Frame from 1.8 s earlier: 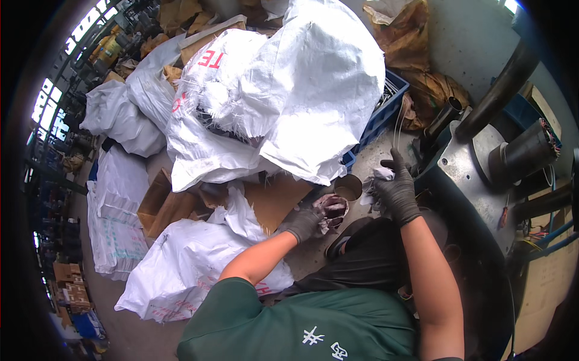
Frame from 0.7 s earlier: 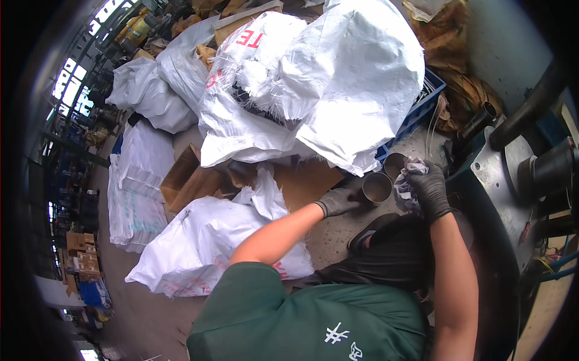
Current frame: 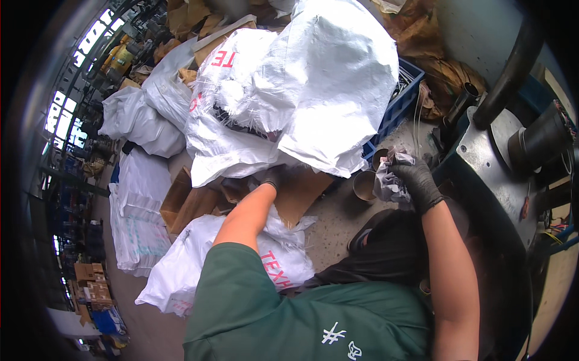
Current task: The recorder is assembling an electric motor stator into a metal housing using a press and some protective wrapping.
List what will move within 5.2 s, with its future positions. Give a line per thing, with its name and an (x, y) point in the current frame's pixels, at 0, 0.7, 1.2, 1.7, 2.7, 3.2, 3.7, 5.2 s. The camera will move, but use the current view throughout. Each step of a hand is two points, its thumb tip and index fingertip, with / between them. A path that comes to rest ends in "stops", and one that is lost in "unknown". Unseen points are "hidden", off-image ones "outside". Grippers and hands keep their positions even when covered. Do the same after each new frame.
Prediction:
crumpled wrapping paper wad: (392, 177) (403, 184) (397, 180) (399, 180) (404, 188) (403, 186) (440, 157) (432, 159)
shiny metal housing sleeve: hidden (364, 217) (363, 221) (360, 222) (360, 222) (360, 222) (351, 236) (371, 216)
gray wrapping paper sheet: hidden (352, 218) (353, 222) (350, 222) (368, 212) (382, 220) hidden hidden
white woven sack with red lettering: (199, 257) (199, 257) (199, 257) (240, 243) stops
left hand: (304, 170)/(303, 168) (345, 216)/(349, 202) (343, 230)/(347, 221) (324, 229)/(330, 218) (365, 212)/(365, 203) (389, 179)/(394, 170) (349, 245)/(355, 236) (296, 269)/(299, 267)
right hand: (400, 172)/(400, 166) (400, 172)/(398, 167) (394, 172)/(393, 163) (396, 172)/(394, 165) (401, 178)/(399, 170) (405, 171)/(402, 164) (443, 151)/(446, 146) (441, 151)/(441, 143)

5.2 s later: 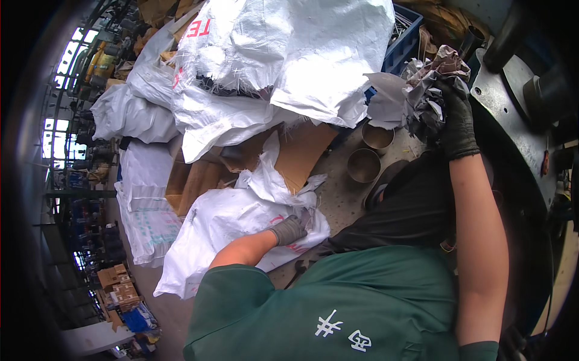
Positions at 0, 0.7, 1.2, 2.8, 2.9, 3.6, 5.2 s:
crumpled wrapping paper wad: (427, 92) (420, 93) (424, 93) (430, 100) (427, 97) (417, 101) (422, 90)
shiny metal housing sleeve: hidden hidden (310, 237) (353, 221) (349, 221) (348, 226) (336, 203)
pinkish wrapping paper sheet: hidden hidden hidden (354, 216) (349, 216) (333, 221) (394, 64)
white woven sack with red lettering: (226, 230) (226, 231) (230, 227) (208, 236) stops
left hand: (297, 237)/(299, 234) (306, 199)/(301, 195) (322, 236)/(318, 233) (346, 224)/(341, 222) (341, 224)/(336, 222) (332, 228)/(339, 231) (401, 100)/(394, 69)
right hand: (436, 81)/(435, 73) (433, 84)/(432, 73) (430, 83)/(429, 76) (428, 87)/(427, 76) (431, 87)/(430, 76) (430, 90)/(424, 81) (435, 91)/(424, 74)

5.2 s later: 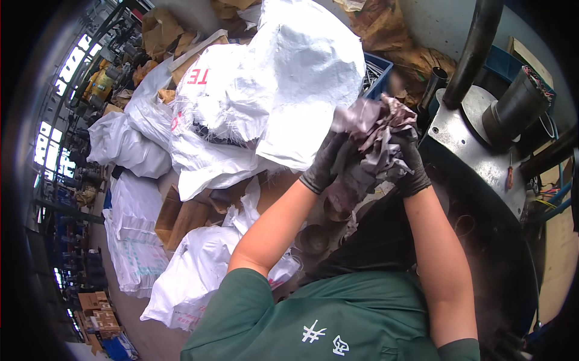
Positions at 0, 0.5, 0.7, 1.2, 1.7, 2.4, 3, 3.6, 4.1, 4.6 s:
crumpled wrapping paper wad: (380, 137) (383, 136) (347, 146) (275, 170) (303, 161) (303, 195) hidden hidden hidden hidden
plain white woven sack: (306, 81) (306, 81) (306, 81) (306, 81) (306, 81) (306, 81) (293, 60) (316, 59) (320, 57) (285, 70)
left hand: (363, 147)/(358, 120) (350, 175)/(349, 164) (336, 167)/(340, 147) (283, 187)/(281, 167) (301, 174)/(307, 148) (298, 199)/(302, 191) (323, 151)/(335, 132) (372, 100)/(379, 98) (407, 119)/(411, 113) (250, 134)/(250, 123)
right hand: (390, 137)/(381, 123) (388, 137)/(393, 125) (361, 135)/(348, 135) (290, 155)/(289, 153) (297, 148)/(312, 124) (338, 144)/(344, 132) (331, 126)/(343, 107) (325, 156)/(314, 145) (314, 151)/(323, 148) (311, 156)/(309, 142)

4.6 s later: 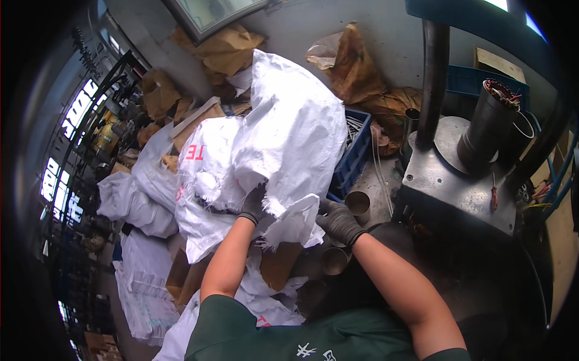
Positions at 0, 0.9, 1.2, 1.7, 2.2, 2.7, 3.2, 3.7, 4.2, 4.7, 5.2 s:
shiny metal housing sleeve: (320, 290) (320, 290) (320, 290) (327, 286) (347, 256) (381, 193) (509, 100) (510, 79) (499, 62) (518, 78) (514, 79)
plain white woven sack: (291, 144) (311, 151) (286, 172) (356, 133) stops
metal press lever: (541, 297) (541, 297) (541, 297) (541, 297) (541, 297) (551, 259) hidden hidden hidden (552, 269) (550, 274)
left hand: (269, 196)/(269, 187) (310, 174)/(310, 165) (259, 211)/(258, 204) (338, 276)/(336, 257) (346, 269)/(339, 263) (336, 192)/(337, 191) (459, 94)/(455, 91) (481, 56)/(473, 59) (483, 27)/(473, 32) (517, 60)/(497, 45) (511, 58)/(490, 46)
right hand: (316, 217)/(315, 205) (341, 212)/(343, 202) (337, 206)/(337, 198) (530, 246)/(529, 231) unknown

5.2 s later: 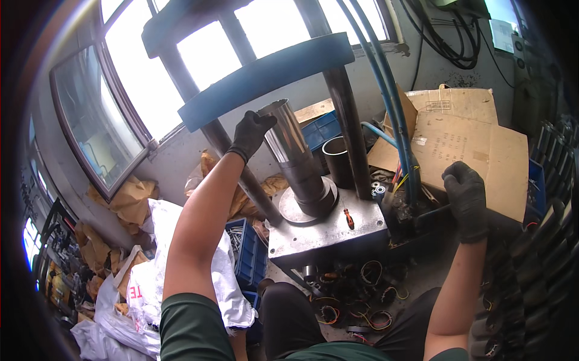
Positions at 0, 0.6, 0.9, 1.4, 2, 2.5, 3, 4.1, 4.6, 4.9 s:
shiny metal housing sleeve: (284, 132) (282, 133) (278, 136) (278, 137) (275, 136) (263, 149) stops
metal press lever: (436, 211) (429, 215) (425, 226) (430, 234) (433, 249) (432, 246) (428, 244) (431, 245) (423, 215) (432, 249)
left hand: (274, 119)/(260, 123) (281, 124)/(265, 126) (280, 121)/(266, 123) (297, 157)/(270, 142) (304, 172)/(279, 161) (354, 256)/(355, 252) (340, 241)/(338, 236) (322, 217)/(311, 201) (325, 216)/(304, 197) (329, 217)/(306, 197)
right hand: (449, 175)/(449, 176) (443, 188)/(443, 186) (444, 224)/(442, 214) (452, 261)/(445, 251) (448, 293)/(445, 287) (456, 291)/(451, 285) (458, 287)/(450, 281) (456, 291)/(452, 285) (455, 181)/(452, 164) (452, 300)/(450, 296)

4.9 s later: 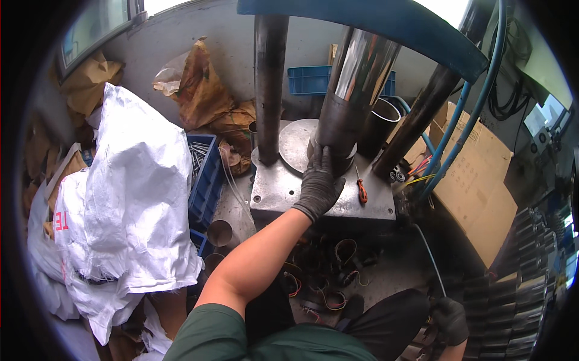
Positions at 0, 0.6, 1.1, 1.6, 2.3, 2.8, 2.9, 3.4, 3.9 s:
metal press lever: (432, 261) (433, 258) (435, 258) (435, 257) (436, 257) (437, 253) stops
right hand: (435, 313)/(433, 308) (437, 306)/(439, 305) (441, 303)/(440, 305) (441, 303)/(441, 304) (443, 304)/(442, 300) (446, 305)/(441, 296) stops

